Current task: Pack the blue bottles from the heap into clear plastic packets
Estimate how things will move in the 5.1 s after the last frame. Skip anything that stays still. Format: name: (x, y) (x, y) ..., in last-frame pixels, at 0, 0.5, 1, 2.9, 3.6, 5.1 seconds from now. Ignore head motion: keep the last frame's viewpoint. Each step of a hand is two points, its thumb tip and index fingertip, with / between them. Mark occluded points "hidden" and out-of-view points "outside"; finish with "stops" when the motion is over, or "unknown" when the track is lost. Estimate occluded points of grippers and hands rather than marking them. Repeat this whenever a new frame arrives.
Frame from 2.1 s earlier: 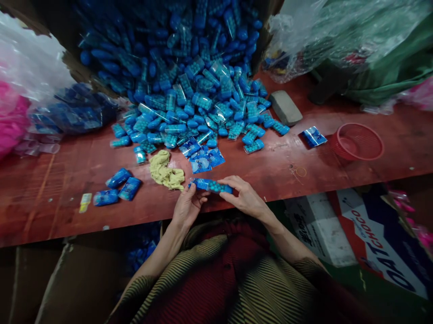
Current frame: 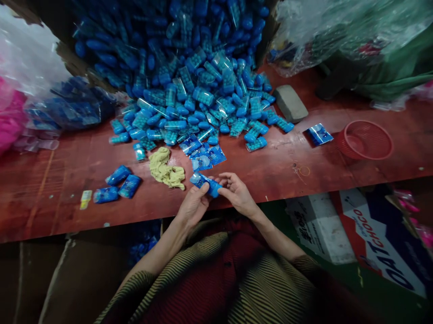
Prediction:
blue bottle: (210, 186) (208, 185) (207, 187) hidden (139, 181) (139, 181)
blue printed plastic packet: (203, 183) (204, 183) (203, 184) hidden (139, 180) (139, 180)
blue printed plastic packet: hidden hidden (216, 155) (214, 156) (207, 176) (208, 177)
right hand: (217, 189)/(217, 177) (217, 186)/(213, 172) (213, 192)/(213, 172) (217, 170)/(214, 159) (213, 174)/(212, 172) (213, 174)/(215, 183)

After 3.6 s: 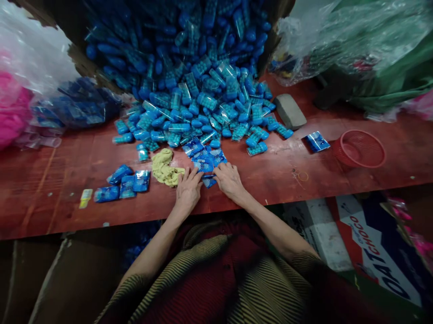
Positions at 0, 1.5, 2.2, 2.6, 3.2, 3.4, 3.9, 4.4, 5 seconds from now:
blue bottle: (257, 148) (257, 148) (257, 148) (257, 148) (256, 149) (254, 149) (243, 155) (220, 184) (219, 185)
left hand: (201, 184)/(204, 174) (213, 182)/(211, 183) (207, 180)/(204, 188) (202, 181)/(204, 185) (200, 181)/(202, 186) (198, 182)/(199, 186) (195, 181)/(197, 184) stops
right hand: (214, 177)/(214, 175) (215, 178)/(216, 186) (225, 171)/(222, 171) (226, 170)/(224, 161) (250, 160)/(248, 155) (248, 153)/(249, 149) (242, 161)/(242, 152) (229, 190)/(222, 182) (226, 191)/(219, 184)

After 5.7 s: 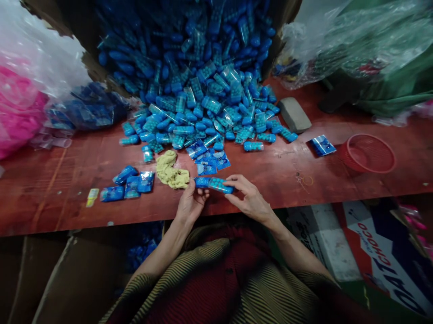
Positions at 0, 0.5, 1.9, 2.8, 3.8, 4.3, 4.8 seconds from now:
blue bottle: (221, 185) (220, 185) (221, 187) (222, 185) (212, 190) (211, 185) (214, 190)
left hand: (194, 177)/(198, 186) (194, 177)/(198, 183) (196, 177)/(198, 180) (198, 178)/(200, 179) (207, 181)/(215, 179) (209, 178)/(212, 177) (213, 190)/(217, 183)
right hand: (228, 193)/(221, 186) (227, 194)/(223, 188) (230, 195)/(223, 189) (230, 194)/(226, 184) (215, 198)/(215, 187) (217, 196)/(215, 184) (217, 199)/(212, 171)

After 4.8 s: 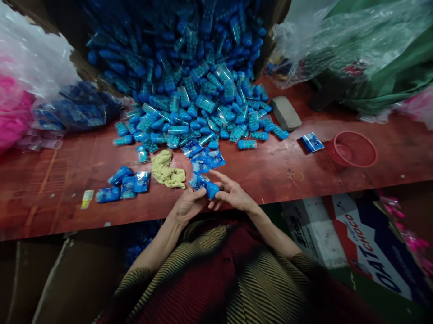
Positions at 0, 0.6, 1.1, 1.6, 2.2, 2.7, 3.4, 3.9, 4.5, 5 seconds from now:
blue bottle: (209, 188) (206, 184) (206, 185) (204, 189) (202, 188) (195, 187) (198, 188) (197, 188) (195, 189) (153, 184)
blue printed plastic packet: (202, 184) (201, 181) (202, 184) (200, 188) (199, 187) (193, 187) (195, 188) (195, 187) (193, 188) (151, 183)
left hand: (208, 188)/(212, 181) (212, 183)/(211, 180) (213, 186)/(218, 187) (215, 190)/(218, 190) (205, 188)/(215, 192) (199, 186)/(212, 189) (205, 190)/(212, 191) (201, 187)/(211, 189) (200, 189)/(209, 194) (125, 185)/(105, 181)
right hand: (212, 196)/(207, 170) (212, 191)/(207, 173) (211, 193)/(205, 174) (210, 194)/(204, 180) (211, 189)/(200, 180) (202, 193)/(195, 179) (201, 203)/(195, 182) (203, 199)/(198, 181) (198, 202)/(196, 181) (188, 189)/(180, 181)

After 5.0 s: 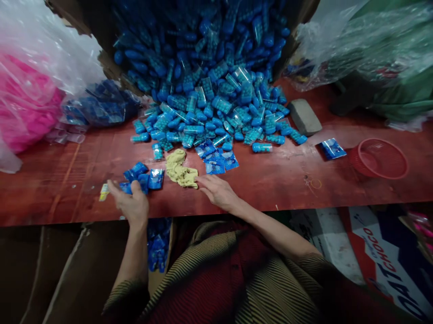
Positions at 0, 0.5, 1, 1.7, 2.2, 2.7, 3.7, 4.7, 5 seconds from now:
blue bottle: (168, 182) (127, 175) stops
blue printed plastic packet: (166, 181) (125, 174) stops
blue bottle: (262, 148) (262, 148) (262, 148) (262, 148) (262, 148) (262, 148) (262, 148) (235, 169) (233, 175)
blue printed plastic packet: (230, 161) (230, 161) (228, 170) (231, 175) (222, 181) (228, 182) (218, 192) (214, 188) (213, 186)
yellow cloth: (180, 169) (176, 153) (176, 161) stops
left hand: (142, 180)/(123, 176) (176, 165)/(177, 157) (218, 176)/(216, 164) (216, 180)/(213, 169) (223, 177)/(220, 177) (228, 180)/(224, 183) (217, 189)/(217, 192) (209, 184)/(210, 191) (209, 183)/(211, 189)
right hand: (201, 189)/(193, 181) (185, 165)/(182, 163) (234, 177)/(227, 169) (239, 177)/(237, 179) (224, 177)/(223, 179) (249, 151)/(248, 156) (220, 186)/(216, 178) (235, 174)/(232, 165) (236, 172)/(236, 162)

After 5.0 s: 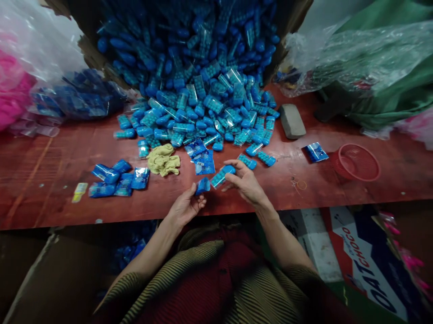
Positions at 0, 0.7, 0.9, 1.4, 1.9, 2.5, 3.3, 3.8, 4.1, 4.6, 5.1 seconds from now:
blue bottle: (223, 176) (221, 182) (220, 185) (211, 191) (209, 190) (214, 194) (214, 192) (149, 189) (116, 187) (106, 199) (106, 199)
blue printed plastic packet: (202, 186) (203, 186) (204, 186) (206, 190) (204, 184) (210, 190) (208, 189) (145, 188) (112, 188) (103, 201) (103, 201)
left hand: (198, 183)/(199, 189) (197, 183)/(200, 187) (198, 182)/(201, 188) (201, 182)/(200, 182) (206, 183)/(207, 180) (212, 194)/(218, 187) (215, 192)/(218, 184) (125, 186)/(147, 176) (167, 182)/(175, 180) (198, 180)/(199, 180) (204, 172)/(203, 173)
right hand: (226, 172)/(225, 162) (221, 187)/(225, 173) (219, 191)/(225, 177) (215, 197)/(212, 184) (212, 198)/(209, 184) (217, 208)/(211, 174) (220, 197)/(214, 177) (210, 187)/(205, 179) (204, 167)/(205, 162) (209, 158)/(210, 156) (209, 170)/(207, 172)

